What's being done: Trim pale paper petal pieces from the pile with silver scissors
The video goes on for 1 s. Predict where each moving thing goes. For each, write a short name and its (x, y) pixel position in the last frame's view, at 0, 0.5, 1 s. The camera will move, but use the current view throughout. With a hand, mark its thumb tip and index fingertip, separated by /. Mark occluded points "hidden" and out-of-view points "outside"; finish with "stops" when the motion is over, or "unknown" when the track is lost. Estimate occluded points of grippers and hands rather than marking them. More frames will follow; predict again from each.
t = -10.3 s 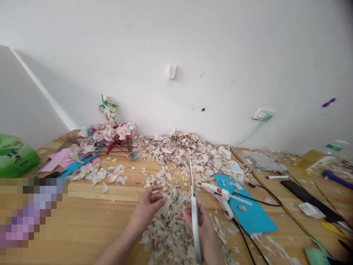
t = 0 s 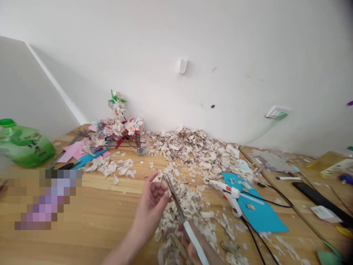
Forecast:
silver scissors with white-grey handles: hidden (198, 191) (195, 184)
left hand: (169, 191)/(158, 173) (170, 195)/(157, 183) (170, 196)/(156, 183)

